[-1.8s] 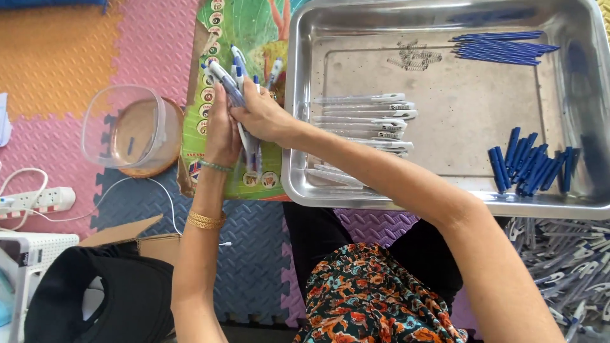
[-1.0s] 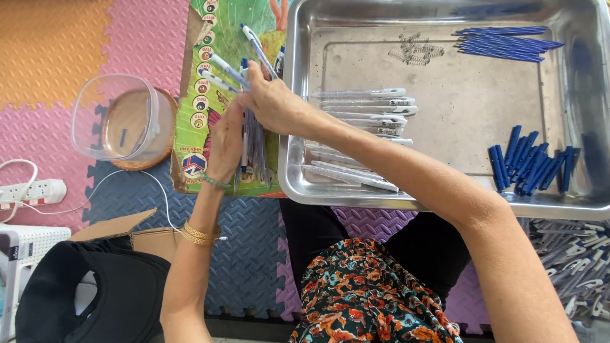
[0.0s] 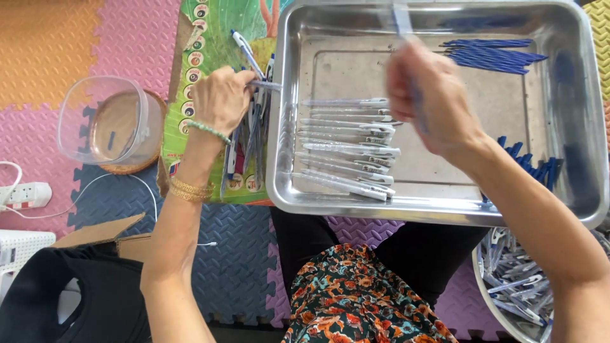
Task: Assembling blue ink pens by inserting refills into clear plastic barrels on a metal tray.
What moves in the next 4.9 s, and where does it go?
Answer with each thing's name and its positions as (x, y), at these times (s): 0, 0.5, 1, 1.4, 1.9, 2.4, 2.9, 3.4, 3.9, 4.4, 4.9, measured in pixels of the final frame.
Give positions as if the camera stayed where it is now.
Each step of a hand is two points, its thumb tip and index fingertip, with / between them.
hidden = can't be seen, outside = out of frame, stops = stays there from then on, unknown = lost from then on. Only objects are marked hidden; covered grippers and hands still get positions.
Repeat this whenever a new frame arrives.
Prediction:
blue and white click pen: (412, 67) (547, 77) (504, 81) (531, 103) (526, 120) (435, 200) (518, 148) outside (513, 97) (508, 82) (509, 75)
clear pen barrel with white clip: (262, 86) (358, 57) (426, 120) (422, 123) (428, 129) (422, 126) (442, 141) (425, 173) (419, 96) (414, 55) (361, 106)
blue pen plunger: hidden hidden hidden hidden hidden hidden (460, 102) (540, 93) hidden hidden hidden
left hand: (251, 75)/(251, 76) (313, 196)/(336, 77) (399, 155)/(395, 141) (403, 142)/(417, 116) (404, 149)/(416, 124) (407, 139)/(409, 111) (412, 164)/(437, 129) (399, 188)/(437, 138) (402, 95)/(409, 97) (383, 41)/(384, 55) (343, 129)/(355, 115)
right hand: (405, 46)/(400, 87) (496, 99)/(497, 88) (468, 106)/(460, 104) (439, 129)/(452, 109) (430, 130)/(449, 120) (413, 150)/(412, 151) (459, 118)/(450, 94) (587, 59)/(568, 75) (477, 106)/(459, 97) (461, 101)/(448, 100) (474, 102)/(473, 103)

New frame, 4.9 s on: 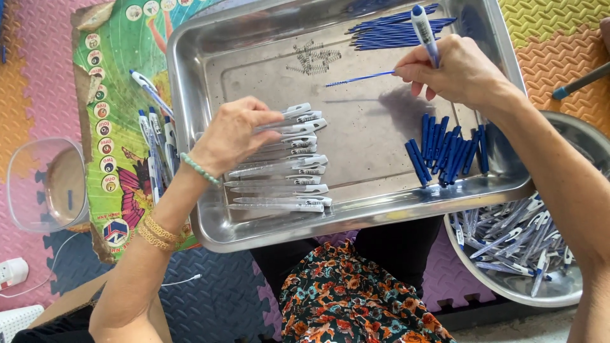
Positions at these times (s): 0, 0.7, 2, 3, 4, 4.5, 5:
blue and white click pen: (426, 38) (437, 24) (460, 88) (430, 140) (394, 59) (416, 111) (435, 130)
clear pen barrel with white clip: (152, 93) (152, 93) (260, 87) (324, 124) (333, 149) (340, 147) (347, 146)
thin blue ink refill: (364, 78) (393, 57) hidden hidden hidden hidden hidden
left hand: (276, 136)/(284, 119) (301, 71)/(309, 48) (270, 101)/(268, 61) (327, 137)/(331, 101) (335, 154)/(352, 103) (346, 144)/(365, 119) (343, 147)/(370, 126)
right hand: (399, 76)/(399, 76) (441, 47)/(444, 31) (362, 112)/(368, 85) (337, 120)/(351, 121) (369, 98)/(368, 111) (388, 101)/(389, 110) (406, 113)/(403, 138)

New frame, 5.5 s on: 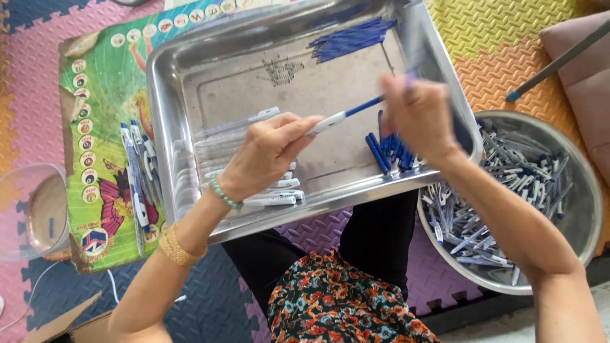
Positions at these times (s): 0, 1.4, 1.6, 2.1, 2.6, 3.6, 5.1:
blue and white click pen: (413, 52) (362, 59) (399, 25) (389, 22) (338, 48) (231, 87) (325, 55)
clear pen barrel with white clip: (305, 133) (312, 99) (276, 72) (266, 37) (247, 113) (223, 112) hidden
clear pen barrel with white clip: hidden hidden hidden hidden hidden (131, 162) (279, 134)
thin blue ink refill: hidden (342, 106) (346, 60) (356, 60) hidden hidden hidden
left hand: (314, 137)/(325, 120) (327, 122)/(328, 101) (277, 76)/(292, 68) (281, 51)/(278, 49) (247, 116)/(260, 106) (127, 150)/(122, 144) (274, 170)/(274, 117)
right hand: (386, 81)/(393, 132) (356, 92)/(360, 102) (378, 37)/(381, 51) (380, 30)/(386, 34) (354, 58)/(358, 56) (254, 100)/(249, 90) (329, 101)/(330, 100)

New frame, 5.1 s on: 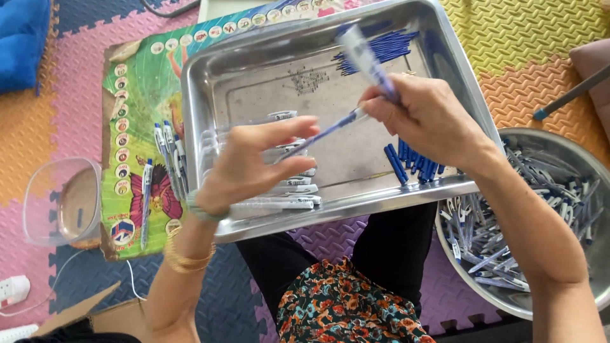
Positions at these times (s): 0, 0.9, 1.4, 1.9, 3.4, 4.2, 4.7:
blue and white click pen: (370, 65) (409, 98) (406, 120) (388, 84) hidden (359, 73) (402, 73)
clear pen barrel with white clip: (319, 136) (323, 135) (326, 139) (329, 145) (271, 69) (269, 112) (269, 112)
left hand: (314, 170)/(318, 119) (327, 136)/(333, 106) (331, 138)/(332, 108) (331, 153)/(345, 123) (298, 70)/(289, 68) (248, 109)/(267, 92) (175, 149)/(164, 136)
right hand: (370, 109)/(369, 107) (338, 118)/(346, 113) (333, 124)/(342, 119) (359, 91)/(351, 74) (413, 31)/(404, 40) (382, 82)/(383, 90) (395, 97)/(389, 90)

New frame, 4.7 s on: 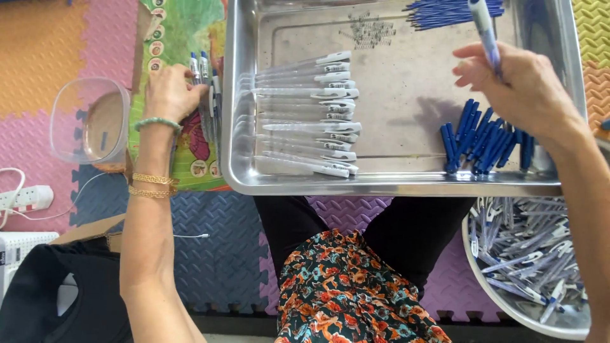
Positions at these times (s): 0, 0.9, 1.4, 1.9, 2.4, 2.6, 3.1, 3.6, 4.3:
blue and white click pen: (487, 36) (524, 78) (503, 86) (499, 86) (529, 122) (481, 57) (491, 49) (499, 42) (445, 15)
clear pen barrel with white clip: (200, 91) (363, 83) (390, 93) (387, 100) (385, 103) (388, 115) (372, 142) (358, 72) (274, 39)
left hand: (203, 90)/(192, 74) (353, 98)/(367, 57) (378, 106)/(395, 73) (383, 113)/(390, 80) (380, 115)/(394, 82) (380, 126)/(400, 92) (369, 150)/(403, 94) (354, 71)/(373, 70) (291, 28)/(287, 37)
right hand: (469, 66)/(462, 56) (410, 99)/(422, 82) (402, 93)/(416, 84) (396, 92)/(412, 90) (427, 79)/(433, 95) (425, 62)/(413, 52) outside/(507, 34) (467, 64)/(461, 64) (433, 31)/(436, 43)

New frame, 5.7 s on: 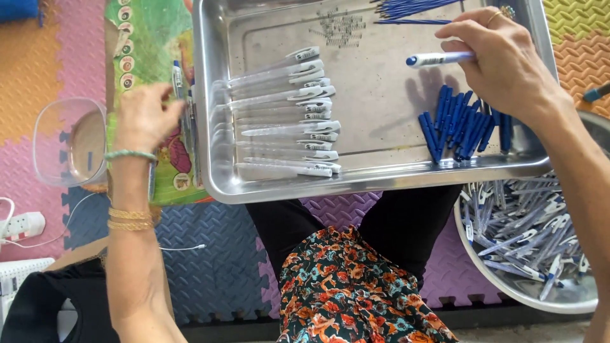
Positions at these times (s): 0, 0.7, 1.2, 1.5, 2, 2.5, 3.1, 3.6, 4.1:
blue and white click pen: (445, 59) (514, 50) (478, 76) (457, 89) (459, 85) (387, 186) (442, 57) (522, 35) (433, 31)
clear pen barrel with white clip: (179, 100) (171, 63) (335, 114) (343, 116) (346, 114) (346, 109) (348, 144) (320, 134) (324, 64)
left hand: (175, 103)/(172, 107) (182, 89)/(181, 60) (335, 124)/(346, 94) (342, 128)/(352, 94) (346, 129)/(353, 95) (348, 111)/(350, 86) (350, 153)/(374, 103) (330, 142)/(353, 97) (345, 53)/(359, 60)
right hand: (458, 47)/(443, 33) (484, 47)/(451, 73) (372, 105)/(386, 90) (361, 109)/(378, 101) (361, 104)/(381, 101) (356, 122)/(351, 120) (379, 82)/(388, 88) (495, 36)/(495, 67) (396, 72)/(384, 67)

